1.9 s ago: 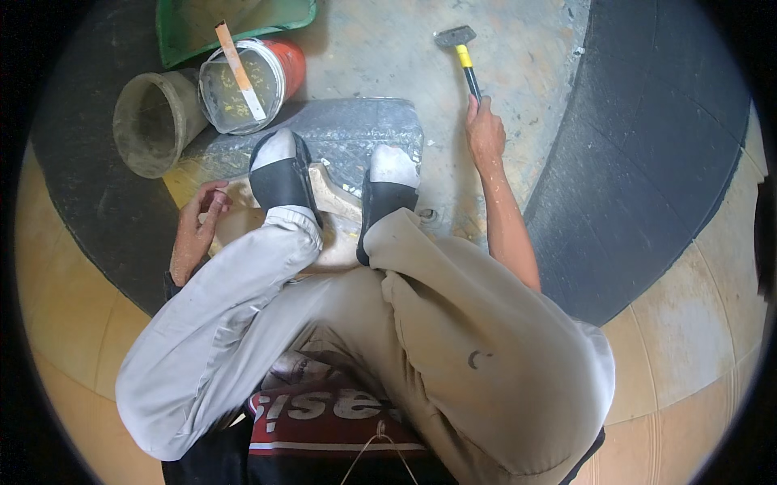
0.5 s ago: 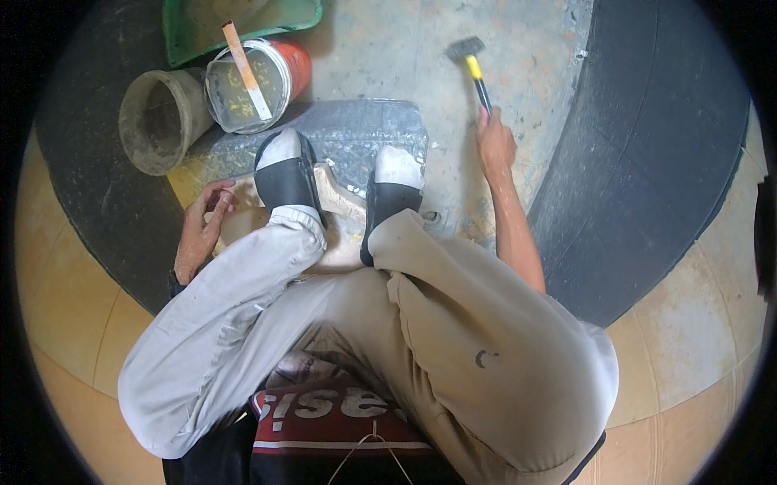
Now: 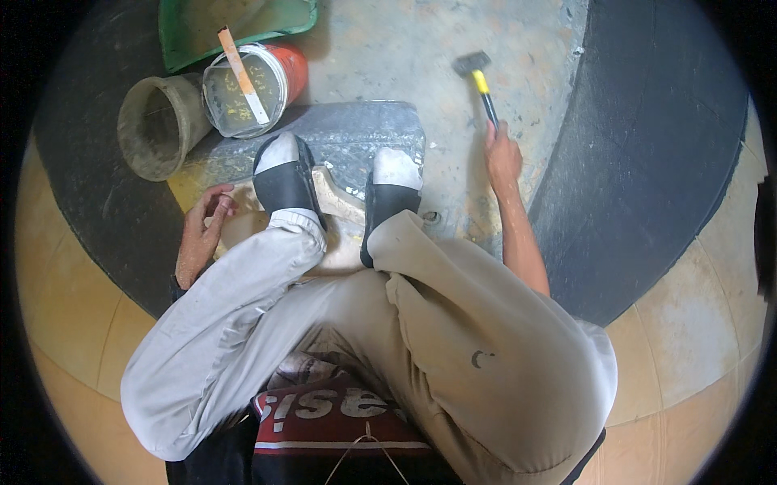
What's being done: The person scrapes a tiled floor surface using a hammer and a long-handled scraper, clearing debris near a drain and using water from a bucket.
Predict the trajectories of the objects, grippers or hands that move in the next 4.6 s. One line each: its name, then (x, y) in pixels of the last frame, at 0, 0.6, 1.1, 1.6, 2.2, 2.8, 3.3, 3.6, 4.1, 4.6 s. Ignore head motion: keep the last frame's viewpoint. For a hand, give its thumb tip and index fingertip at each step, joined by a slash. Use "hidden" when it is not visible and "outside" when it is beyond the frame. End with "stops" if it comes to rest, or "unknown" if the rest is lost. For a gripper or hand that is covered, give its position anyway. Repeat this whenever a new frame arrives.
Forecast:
hammer with black and yellow handle: (484, 92) (499, 112) (491, 109) (471, 70) (455, 45) (466, 41) (465, 43) (459, 44) (475, 36) (463, 43)
right hand: (489, 126)/(498, 134) (501, 143)/(512, 150) (496, 140)/(505, 150) (479, 103)/(490, 112) (462, 75)/(474, 84) (475, 70)/(488, 79) stops

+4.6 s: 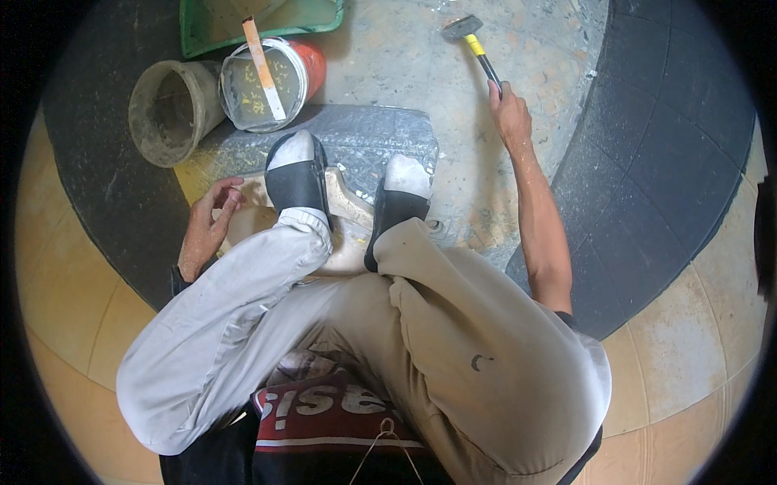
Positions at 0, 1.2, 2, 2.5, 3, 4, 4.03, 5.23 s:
hammer with black and yellow handle: (481, 56) (499, 51) (493, 51) (481, 53) (497, 61) (504, 82) (501, 76) (496, 57)
right hand: (494, 83)/(503, 91) (499, 81)/(507, 90) (494, 81)/(506, 89) (498, 79)/(510, 87) (502, 92)/(512, 102) (506, 111)/(514, 122) (504, 104)/(511, 114) (502, 91)/(512, 101)

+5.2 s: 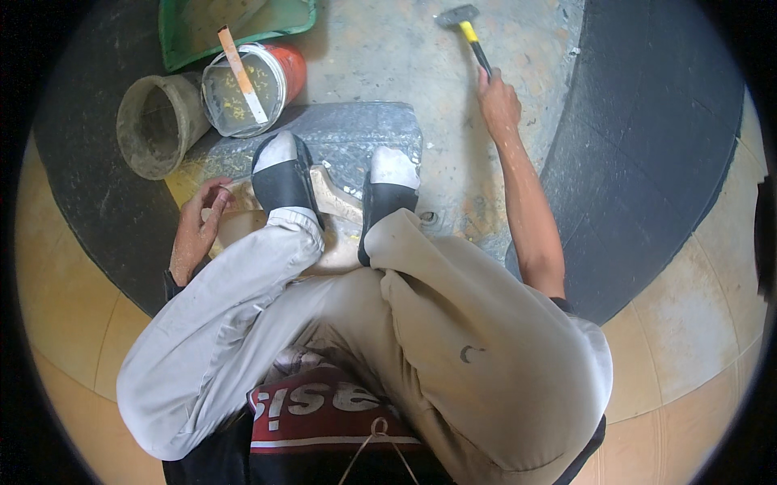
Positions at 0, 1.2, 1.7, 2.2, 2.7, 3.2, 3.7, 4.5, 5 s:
hammer with black and yellow handle: (474, 42) (470, 35) (470, 37) (480, 62) (473, 106) (451, 52) (454, 31) (454, 104) (474, 79)
right hand: (483, 76)/(495, 85) (480, 70)/(493, 79) (480, 71)/(492, 80) (485, 91)/(495, 100) (476, 124)/(478, 137) (453, 74)/(455, 92) (457, 57)/(457, 80) (456, 123)/(457, 136) (485, 106)/(495, 117)

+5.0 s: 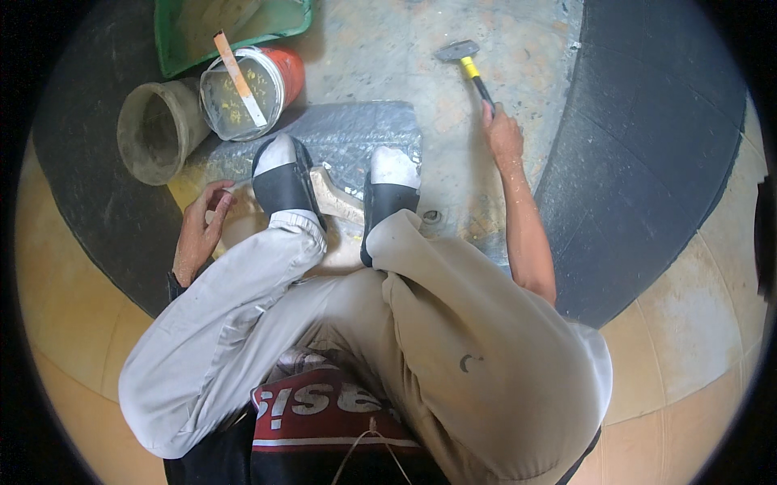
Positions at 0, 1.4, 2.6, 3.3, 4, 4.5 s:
hammer with black and yellow handle: (475, 76) (493, 62) (501, 59) (502, 57) (504, 57) (516, 51)
right hand: (486, 103)/(496, 114) (494, 91)/(505, 99) (503, 90)/(517, 98) (505, 88)/(517, 95) (512, 86)/(525, 92) (523, 78)/(536, 85)

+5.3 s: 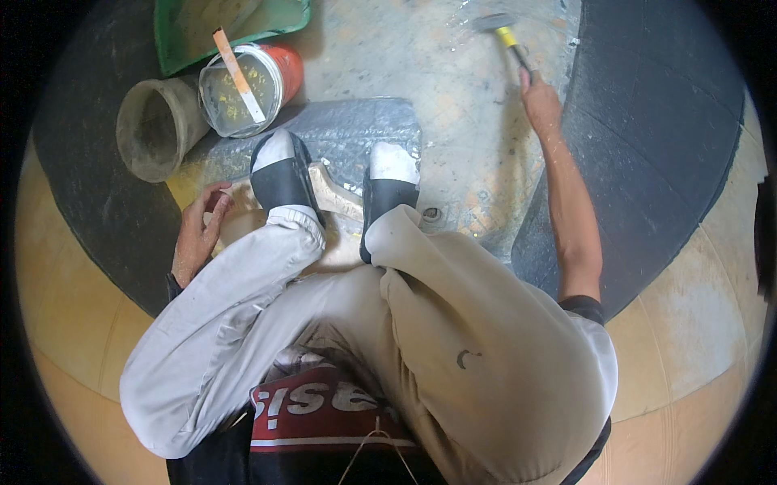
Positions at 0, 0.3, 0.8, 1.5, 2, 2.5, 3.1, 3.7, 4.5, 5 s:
hammer with black and yellow handle: (512, 46) (525, 42) (504, 45) (492, 50) (468, 28) (460, 32) (467, 95) (467, 120) (473, 111) (471, 105)
right hand: (517, 73)/(529, 80) (525, 68)/(537, 75) (521, 69)/(533, 75) (508, 76)/(520, 87) (472, 57)/(482, 72) (460, 58)/(469, 75) (457, 129)/(468, 111) (470, 174)/(479, 152) (475, 154)/(480, 134) (473, 149)/(477, 131)

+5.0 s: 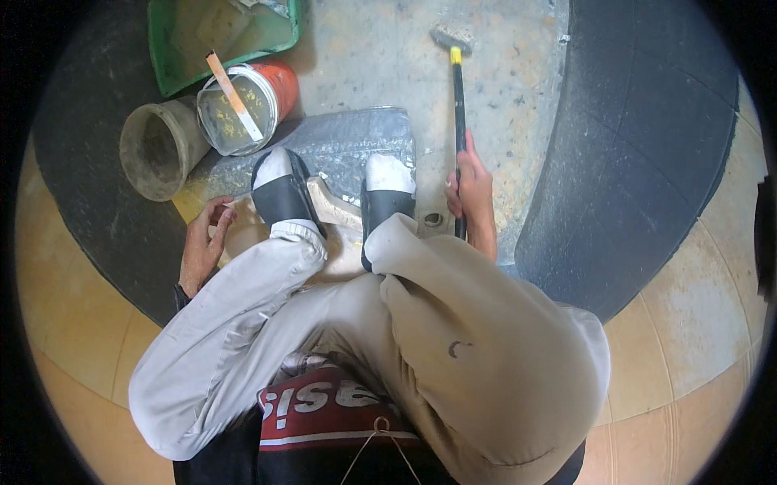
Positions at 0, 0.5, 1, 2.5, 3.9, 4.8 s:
hammer with black and yellow handle: (459, 109) (467, 106) (468, 115) (468, 103) (480, 86) (481, 88)
right hand: (463, 153)/(467, 134) (468, 148)/(474, 134) (469, 152)/(474, 140) (467, 133)/(472, 120) (472, 134)/(482, 116) (473, 133)/(485, 116)

